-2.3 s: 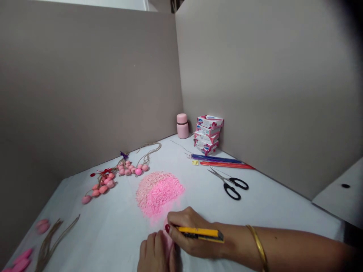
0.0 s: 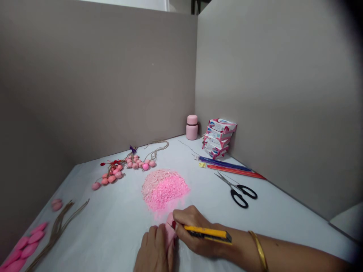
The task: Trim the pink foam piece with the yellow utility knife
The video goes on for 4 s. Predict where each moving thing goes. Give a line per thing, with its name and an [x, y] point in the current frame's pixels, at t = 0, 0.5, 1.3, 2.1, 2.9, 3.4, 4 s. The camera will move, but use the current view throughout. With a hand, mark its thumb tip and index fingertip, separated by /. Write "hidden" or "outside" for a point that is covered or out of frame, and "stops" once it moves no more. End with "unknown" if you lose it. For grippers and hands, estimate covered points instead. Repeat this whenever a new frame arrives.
yellow utility knife: [204, 233] [208, 242] [206, 238] [211, 242] [206, 238] [209, 241] [222, 244]
right hand: [176, 227]/[184, 232] [177, 227]/[184, 234] [178, 228]/[184, 233] [177, 226]/[185, 234] [178, 228]/[185, 234] [182, 230]/[187, 236] [188, 237]/[198, 242]

